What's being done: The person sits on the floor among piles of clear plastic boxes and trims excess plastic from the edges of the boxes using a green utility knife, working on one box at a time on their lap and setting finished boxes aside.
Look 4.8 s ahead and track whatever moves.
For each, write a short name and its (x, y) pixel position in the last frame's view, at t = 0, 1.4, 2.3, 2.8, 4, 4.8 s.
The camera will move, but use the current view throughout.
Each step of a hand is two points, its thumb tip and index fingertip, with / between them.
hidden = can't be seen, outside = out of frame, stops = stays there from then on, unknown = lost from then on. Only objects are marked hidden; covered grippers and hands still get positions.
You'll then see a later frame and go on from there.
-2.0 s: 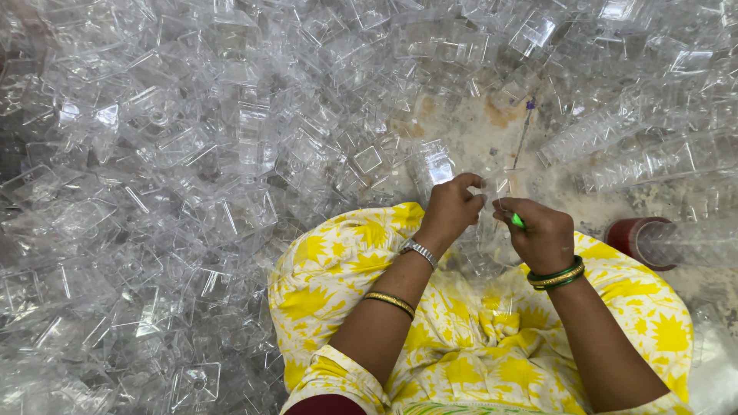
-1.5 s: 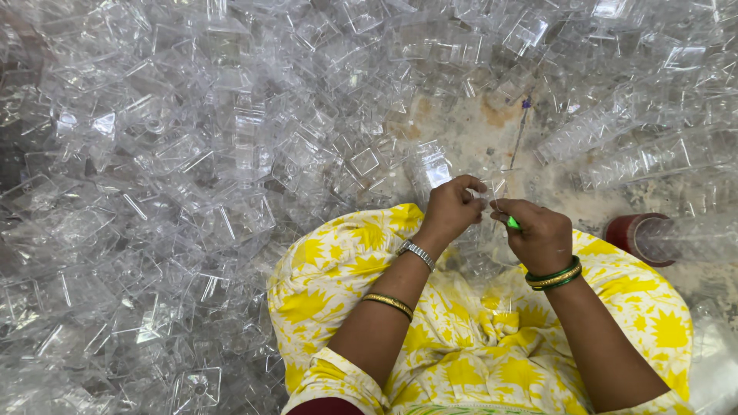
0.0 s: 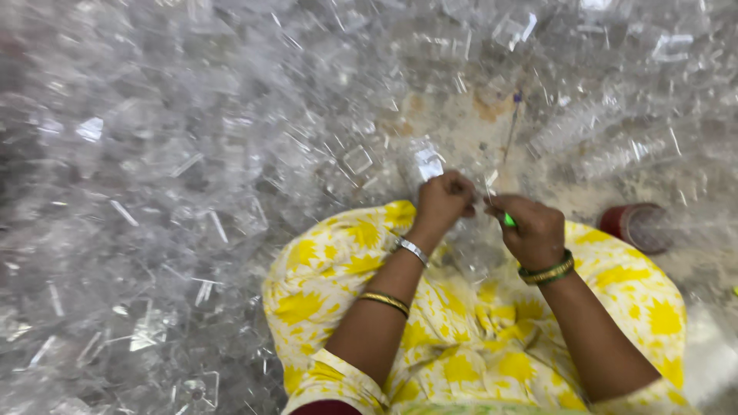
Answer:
green utility knife: (509, 219) (501, 206) (526, 223) (524, 223) (520, 199) (527, 198)
clear plastic box: (482, 198) (471, 172) (487, 192) (487, 192) (467, 195) (439, 184)
left hand: (474, 189)/(472, 189) (451, 175)/(452, 163) (467, 185)/(465, 183) (467, 181)/(465, 179) (458, 182)/(458, 179) (462, 187)/(438, 160)
right hand: (499, 211)/(490, 201) (479, 186)/(483, 175) (520, 191)/(511, 189) (519, 189)/(510, 189) (494, 195)/(489, 188) unknown

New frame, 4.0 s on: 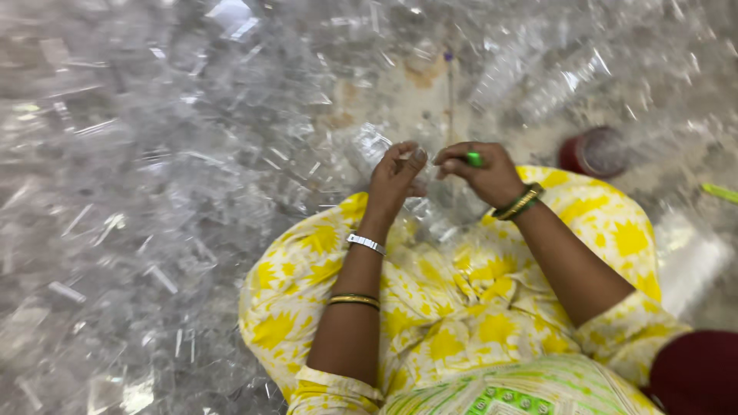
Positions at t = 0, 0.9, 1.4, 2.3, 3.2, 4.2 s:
clear plastic box: (424, 167) (394, 164) (391, 168) (394, 165) (416, 161) (390, 194)
stack of clear plastic boxes: (503, 69) (503, 69) (503, 69) (457, 98) (468, 118) (410, 167)
left hand: (413, 157)/(414, 153) (417, 161)/(388, 141) (417, 164)/(377, 150) (419, 169)/(382, 148) (437, 176)/(407, 131) (418, 204)/(386, 162)

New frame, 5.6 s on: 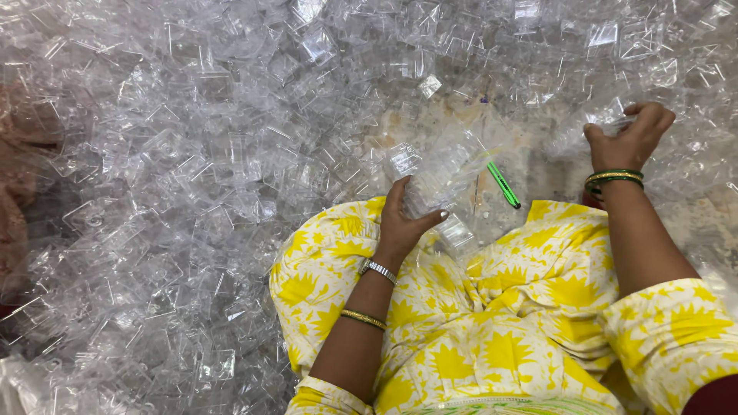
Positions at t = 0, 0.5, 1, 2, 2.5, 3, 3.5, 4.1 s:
clear plastic box: (424, 202) (435, 210) (426, 206) (396, 194) (408, 189) (409, 189) (411, 189) (445, 207)
stack of clear plastic boxes: (447, 171) (464, 184) (449, 174) (403, 161) (419, 157) (419, 159) (421, 156) (481, 174)
stack of clear plastic boxes: (611, 124) (629, 72) (484, 97) (412, 122) (436, 109) (434, 111) (437, 107) (569, 105)
left hand: (445, 216)/(413, 177) (452, 227)/(427, 183) (444, 221)/(413, 178) (422, 193)/(378, 169) (433, 194)/(395, 167) (433, 193)/(397, 166) (435, 194)/(400, 167) (454, 229)/(436, 183)
right hand: (594, 130)/(632, 108) (589, 127)/(691, 65) (529, 169)/(530, 91) (420, 140)/(428, 108) (472, 105)/(438, 102) (457, 98)/(443, 103) (457, 146)/(469, 111) (530, 151)/(633, 31)

